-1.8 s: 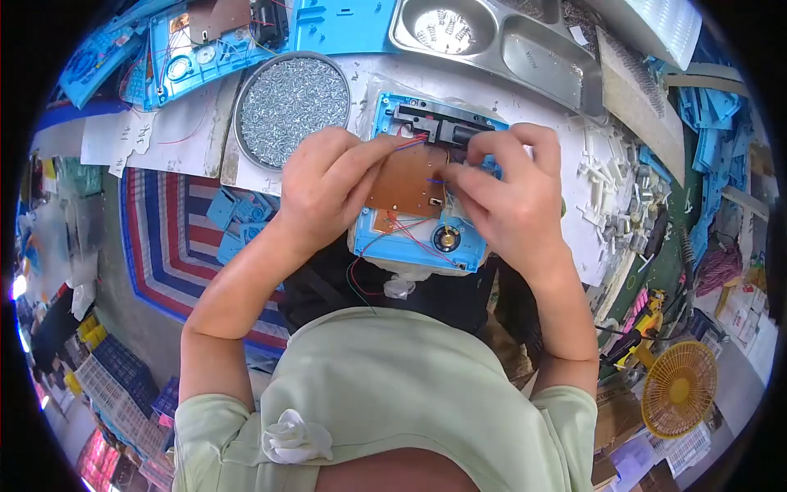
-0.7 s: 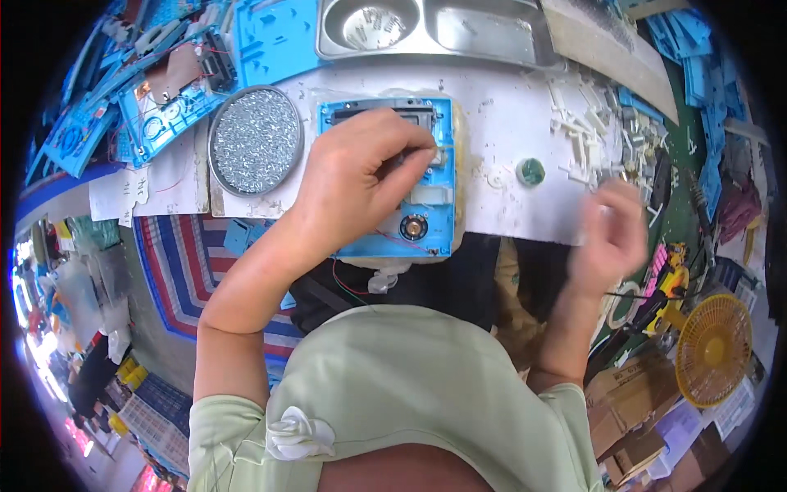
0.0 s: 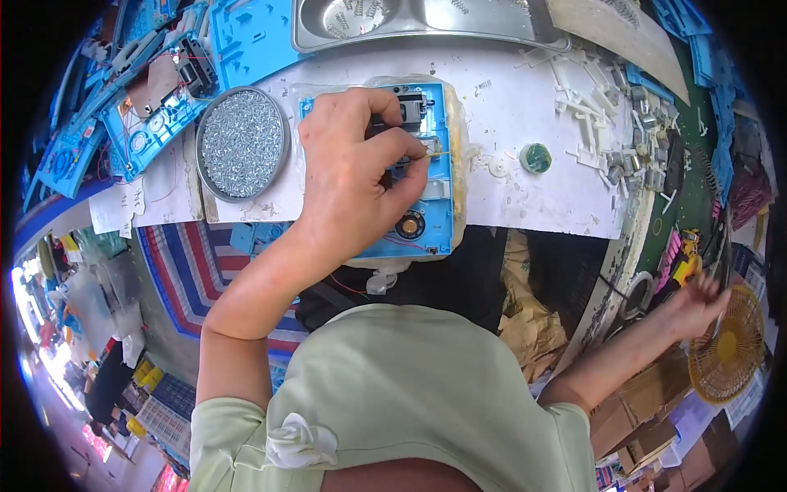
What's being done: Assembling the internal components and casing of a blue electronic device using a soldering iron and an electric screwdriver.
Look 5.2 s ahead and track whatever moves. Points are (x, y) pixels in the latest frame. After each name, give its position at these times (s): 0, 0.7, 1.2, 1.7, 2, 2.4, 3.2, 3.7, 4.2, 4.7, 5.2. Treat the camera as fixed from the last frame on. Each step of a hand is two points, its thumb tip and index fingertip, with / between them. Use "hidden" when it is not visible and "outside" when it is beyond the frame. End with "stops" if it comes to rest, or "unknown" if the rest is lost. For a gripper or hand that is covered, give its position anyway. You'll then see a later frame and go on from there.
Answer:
black soldering iron: (723, 268) (513, 223) (506, 224) (520, 224) (532, 220) (529, 210) (510, 207) (517, 209) (522, 210) (523, 189) (351, 88)
left hand: (411, 166)/(412, 154) (405, 167)/(408, 154) (409, 168)/(410, 156) (409, 168)/(410, 156) (408, 166)/(409, 152) (415, 159)/(410, 148) (410, 157)/(406, 149) (410, 158)/(409, 151) (415, 162)/(404, 134) (346, 144)/(346, 128) (378, 153)/(377, 143)
right hand: (727, 297)/(728, 280) (500, 251)/(524, 225) (494, 245)/(513, 224) (509, 248)/(530, 219) (523, 243)/(544, 215) (521, 233)/(540, 205) (502, 233)/(520, 209) (509, 231)/(526, 208) (514, 232)/(534, 208) (524, 216)/(552, 177) (390, 141)/(385, 66)

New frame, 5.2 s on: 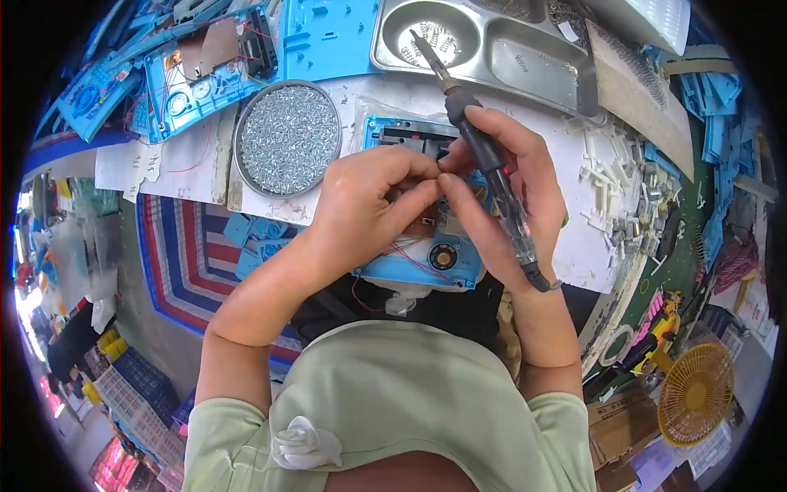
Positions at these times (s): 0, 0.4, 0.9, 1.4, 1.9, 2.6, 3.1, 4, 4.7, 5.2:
black soldering iron: (478, 141) (479, 136) (477, 141) (476, 139) (491, 167) (505, 251) (503, 247) stops
left hand: (430, 185)/(429, 176) (425, 177)/(426, 174) (426, 173)/(424, 169) (421, 174)/(419, 170) (418, 178)/(416, 169) (416, 174)/(412, 168) (418, 172)/(412, 169) stops
right hand: (448, 179)/(469, 113) (450, 173)/(465, 113) (452, 177)/(472, 117) (448, 167)/(464, 115) (459, 187)/(482, 144) (488, 259)/(504, 253) (489, 253)/(495, 249) (494, 248)/(501, 242) stops

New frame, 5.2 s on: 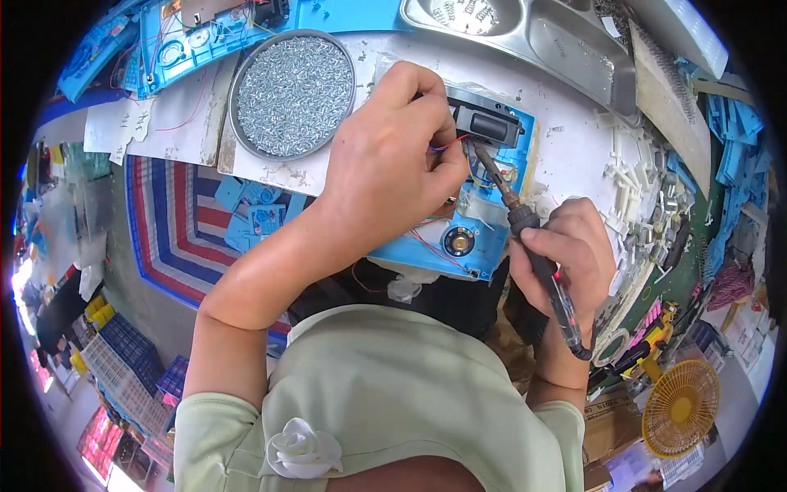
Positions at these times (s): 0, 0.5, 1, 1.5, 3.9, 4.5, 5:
black soldering iron: (530, 236) (530, 237) (533, 240) (544, 249) (556, 207) (552, 298) (544, 294)
left hand: (445, 144)/(438, 138) (445, 144)/(438, 138) (445, 145)/(438, 139) (450, 148)/(438, 141) (462, 196)/(470, 186) (453, 196)/(458, 187) (447, 218)/(458, 211)
right hand: (513, 233)/(529, 229) (510, 236)/(527, 231) (515, 237)/(534, 235) (527, 245)/(547, 245) (515, 209)/(560, 165) (544, 304)/(561, 284) (536, 301)/(549, 283)

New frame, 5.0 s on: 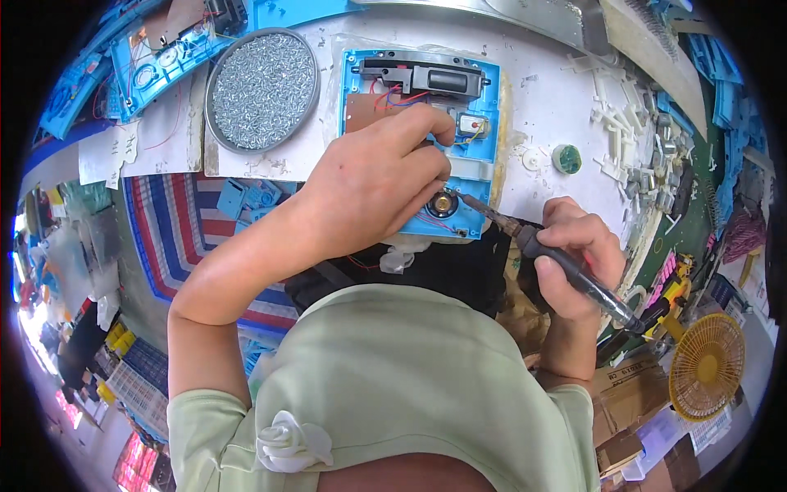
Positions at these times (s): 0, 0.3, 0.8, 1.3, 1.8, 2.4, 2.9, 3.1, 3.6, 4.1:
black soldering iron: (542, 248) (533, 244) (539, 227) (557, 239) (558, 249) (544, 255) (550, 264) (560, 261) (603, 262) (726, 310)
left hand: (428, 182)/(436, 172) (426, 181)/(434, 170) (429, 181)/(437, 171) (424, 184)/(432, 176) (428, 190)/(444, 182) (421, 196)/(445, 183) (418, 196)/(442, 182) (409, 195)/(439, 179) (398, 187)/(431, 172) (390, 182)/(419, 168)
right hand: (534, 257)/(545, 235) (528, 257)/(538, 233) (544, 232)/(549, 212) (556, 245)/(565, 223) (546, 258)/(557, 233) (523, 260)/(538, 238) (531, 272)/(551, 251) (539, 270)/(559, 249) (579, 261)/(597, 237) (715, 277)/(715, 275)

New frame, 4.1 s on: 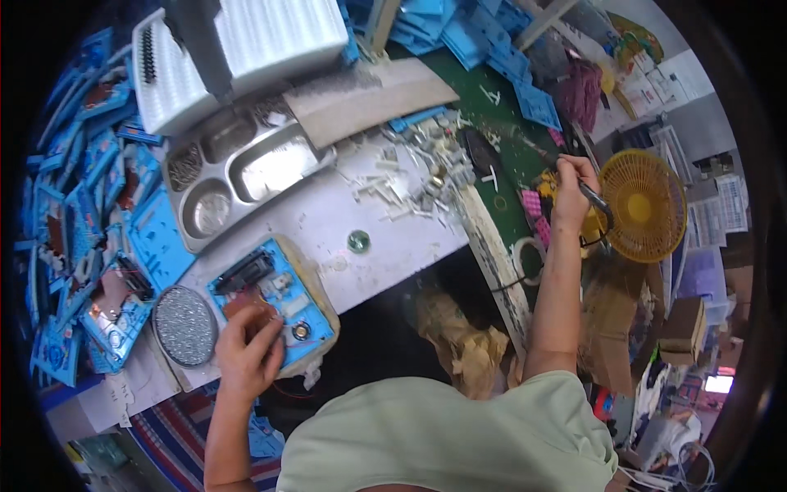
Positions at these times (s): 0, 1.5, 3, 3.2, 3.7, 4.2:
black soldering iron: (566, 172) (524, 148) stops
left hand: (276, 339)/(279, 321) (273, 322)/(267, 307) (279, 298)/(269, 281) (279, 298)/(271, 281) (272, 287)/(264, 281) (263, 296)/(265, 278)
right hand: (560, 161)/(560, 159) (310, 291)/(314, 280) (302, 266)/(312, 259) (297, 266)/(311, 266) (298, 273)/(310, 267) (304, 256)/(307, 243)

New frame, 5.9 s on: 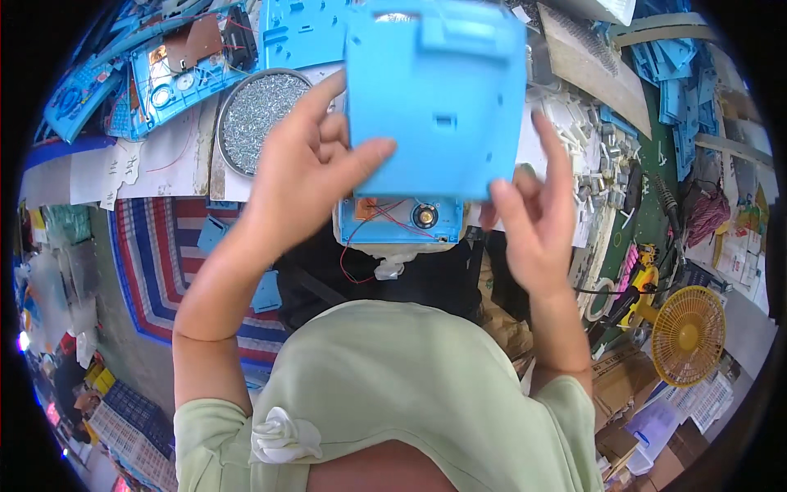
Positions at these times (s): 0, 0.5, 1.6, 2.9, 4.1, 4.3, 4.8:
blue plastic casing cover: (433, 101) (408, 164) (397, 163) stops
left hand: (386, 148)/(365, 88) (371, 194)/(343, 120) (354, 228)/(334, 142) (360, 241)/(388, 199) (268, 126)/(253, 134) (269, 123)/(256, 131) (337, 110)/(321, 114)
right hand: (495, 181)/(532, 115) (459, 222)/(477, 163) (447, 220)/(460, 160) (459, 144)/(464, 142) (423, 59)/(425, 52) (466, 94)/(466, 87) (461, 92)/(459, 81)

